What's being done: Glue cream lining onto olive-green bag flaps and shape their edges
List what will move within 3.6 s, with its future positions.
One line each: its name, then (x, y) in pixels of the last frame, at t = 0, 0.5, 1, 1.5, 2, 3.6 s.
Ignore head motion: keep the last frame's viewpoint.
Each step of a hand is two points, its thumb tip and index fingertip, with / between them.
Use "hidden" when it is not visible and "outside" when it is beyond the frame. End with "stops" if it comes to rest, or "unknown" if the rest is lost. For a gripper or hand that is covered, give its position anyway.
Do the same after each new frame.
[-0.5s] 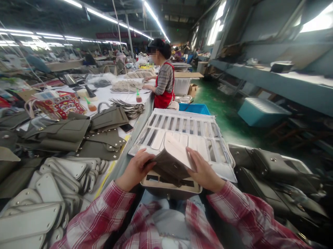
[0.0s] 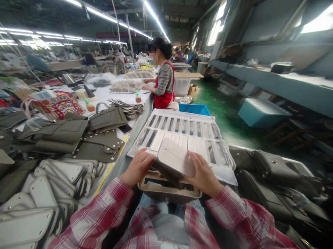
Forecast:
olive-green bag liner with cream base: (174, 160) (173, 178) (163, 181) (161, 182) (160, 184) (175, 182)
olive-green handbag shell with handles: (169, 191) (166, 194) (156, 195) (156, 192) (155, 193) (170, 171)
left hand: (153, 160)/(156, 160) (146, 176)/(148, 172) (143, 181)/(141, 175) (141, 177)/(143, 170) (142, 176)/(144, 168) (176, 190)/(186, 190)
right hand: (184, 172)/(188, 152) (182, 190)/(178, 168) (176, 193)/(169, 174) (176, 193)/(166, 175) (174, 196)/(165, 177) (200, 181)/(194, 178)

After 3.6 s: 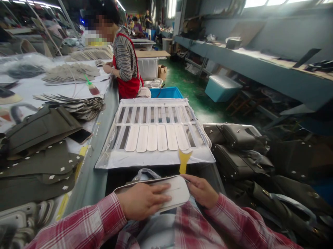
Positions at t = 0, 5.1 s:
olive-green handbag shell with handles: (148, 181) (155, 178)
left hand: (158, 207)/(170, 200) (113, 198)/(109, 215)
right hand: (184, 183)/(177, 178) (189, 189)/(185, 193)

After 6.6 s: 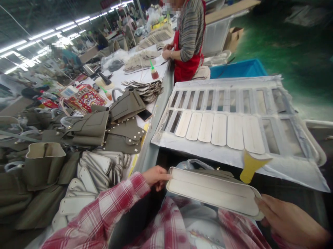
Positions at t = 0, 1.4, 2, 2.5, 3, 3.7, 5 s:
olive-green bag liner with cream base: (212, 192) (204, 185) (206, 186) (207, 187) (208, 187) (202, 185) (203, 185)
olive-green handbag shell with handles: (213, 174) (214, 175) (217, 175) (214, 177) (213, 176) (207, 174) (209, 173)
left hand: (175, 176)/(164, 181) (249, 241)/(253, 208) (250, 222)/(244, 218) (244, 218)/(244, 218) (243, 217)/(242, 215) (242, 220)/(240, 217) (250, 227)/(250, 210)
right hand: (261, 202)/(256, 210) (262, 205)/(267, 217) (253, 191)/(254, 192) unknown

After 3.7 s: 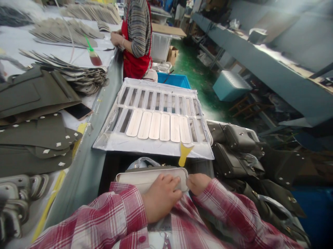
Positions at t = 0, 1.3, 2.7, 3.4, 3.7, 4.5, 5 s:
olive-green bag liner with cream base: (150, 180) (150, 180) (154, 186) (154, 185) (156, 188) (160, 188) (163, 193)
olive-green handbag shell with handles: (153, 168) (155, 167) (153, 169) (154, 168) (165, 171) (169, 172) (172, 175)
left hand: (177, 198)/(176, 196) (182, 201)/(182, 187) (116, 188)/(119, 175) (121, 184)/(125, 173) (155, 183)/(162, 169) (164, 175)/(173, 174) (169, 182)/(173, 174)
right hand: (187, 180)/(190, 187) (187, 174)/(192, 184) (178, 180)/(190, 183) (182, 179)/(191, 182) (182, 178)/(181, 166) (180, 172)/(175, 175) (179, 177)/(176, 177)

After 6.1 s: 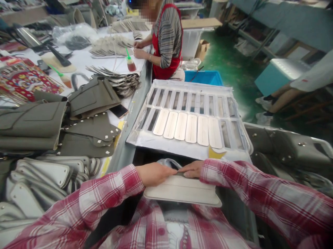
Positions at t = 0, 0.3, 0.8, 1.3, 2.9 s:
olive-green bag liner with cream base: (182, 190) (178, 190) (177, 189) (189, 192) (174, 185)
olive-green handbag shell with handles: (180, 174) (170, 172) (178, 174) (186, 176) (175, 174)
left hand: (167, 178)/(178, 174) (156, 177)/(166, 172) (147, 180)/(156, 171) (171, 192)/(176, 182) (195, 200)/(195, 200)
right hand: (184, 176)/(176, 174) (173, 173)/(167, 173) (151, 171)/(151, 173) (198, 181)/(189, 170) (199, 195)/(193, 215)

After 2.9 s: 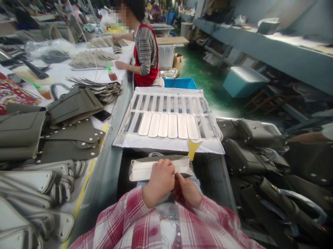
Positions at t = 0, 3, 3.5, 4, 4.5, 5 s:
olive-green bag liner with cream base: (156, 168) (177, 166) (174, 172) (169, 171) (169, 170) (169, 173)
olive-green handbag shell with handles: (156, 159) (151, 161) (172, 181) (171, 181) (170, 179) (170, 182)
yellow plastic scraper: (193, 148) hidden (198, 149) (190, 173) (192, 174) (188, 177)
left hand: (173, 176)/(173, 175) (180, 177)/(182, 156) (192, 170)/(195, 159) (195, 157)/(193, 164) (184, 139)/(194, 155) (190, 150)/(184, 163)

